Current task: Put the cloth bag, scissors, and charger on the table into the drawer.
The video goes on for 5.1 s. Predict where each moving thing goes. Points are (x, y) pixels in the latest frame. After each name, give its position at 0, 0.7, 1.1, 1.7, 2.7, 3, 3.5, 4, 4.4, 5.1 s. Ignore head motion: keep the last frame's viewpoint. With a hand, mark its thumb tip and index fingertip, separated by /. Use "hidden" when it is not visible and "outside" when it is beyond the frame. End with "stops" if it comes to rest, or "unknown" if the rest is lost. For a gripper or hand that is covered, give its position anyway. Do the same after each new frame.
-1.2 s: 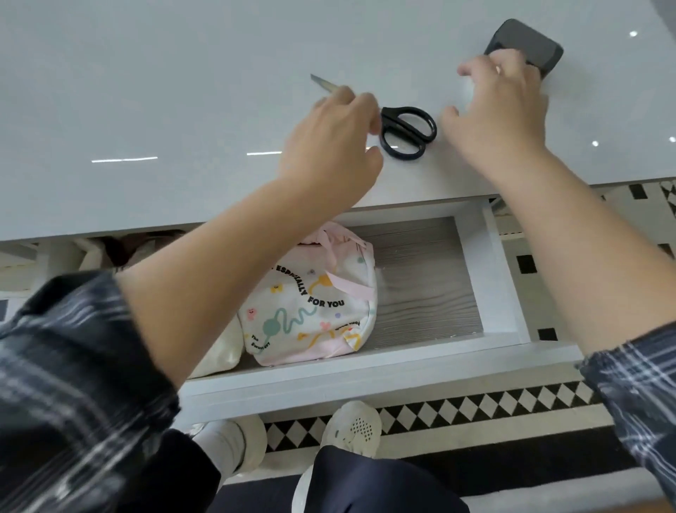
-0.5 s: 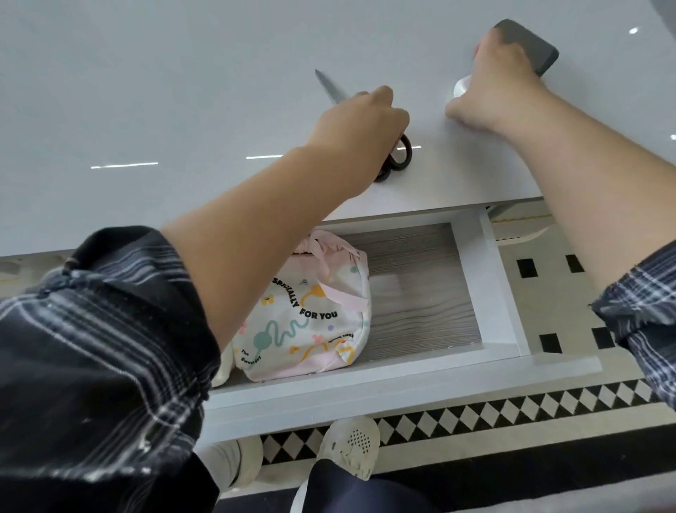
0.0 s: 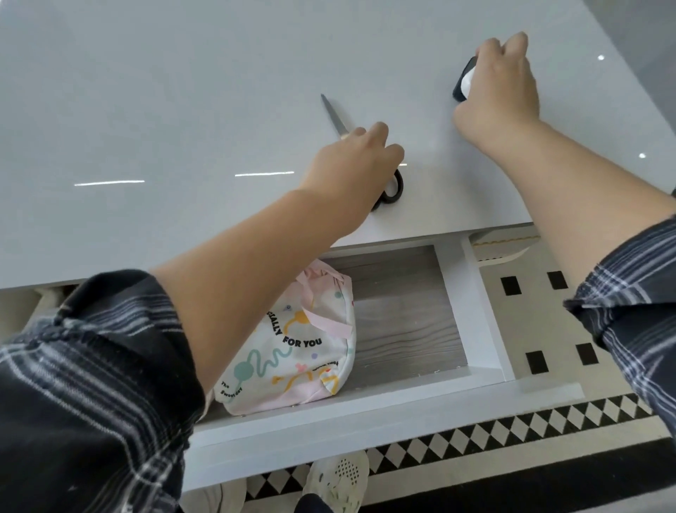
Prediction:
black-handled scissors: (362, 159) (364, 166) (351, 252) (402, 332) (370, 315) (369, 314) (363, 314) stops
black charger block: (481, 82) (479, 102) (450, 206) (440, 309) (429, 273) (432, 278) (438, 286) stops
small white case: (470, 82) (482, 81) (458, 185) (446, 296) hidden hidden (394, 282) (392, 287) (397, 300) (346, 391)
left hand: (347, 171)/(379, 158) (347, 176)/(381, 164) (330, 255)/(363, 263) (402, 347)/(394, 365) (334, 340)/(358, 342) (347, 349)/(366, 337) (356, 351)/(363, 332) (350, 370)/(363, 333) (293, 390)/(306, 359) (236, 476)/(235, 394)
right hand: (480, 102)/(488, 60) (463, 116)/(489, 97) (426, 217)/(444, 197) (411, 302)/(438, 281) (411, 279)/(430, 252) (397, 289)/(409, 268) (384, 281)/(394, 258) (379, 283)/(393, 291) (401, 305)/(398, 284) (333, 389)/(332, 369)

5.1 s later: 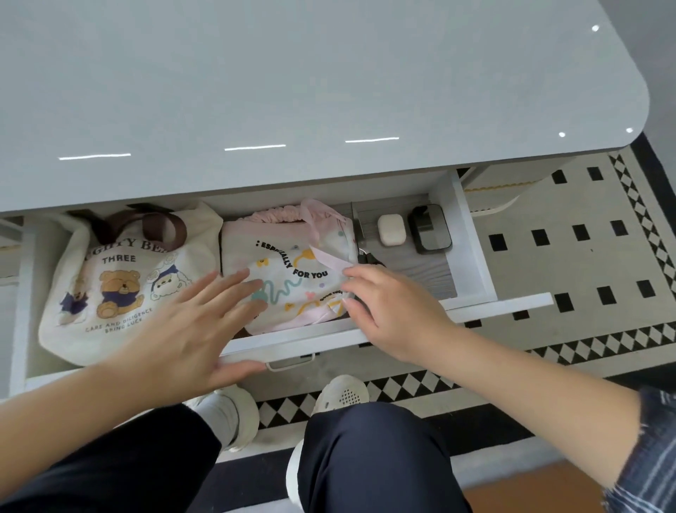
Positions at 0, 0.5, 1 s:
white drawer with wood-grain bottom: (259, 283) (254, 255) (253, 212)
left hand: (267, 362)/(258, 308) (263, 308)/(256, 227) (246, 233)/(202, 142)
right hand: (345, 295)/(342, 287) (328, 297)/(321, 241) (314, 234)/(321, 157)

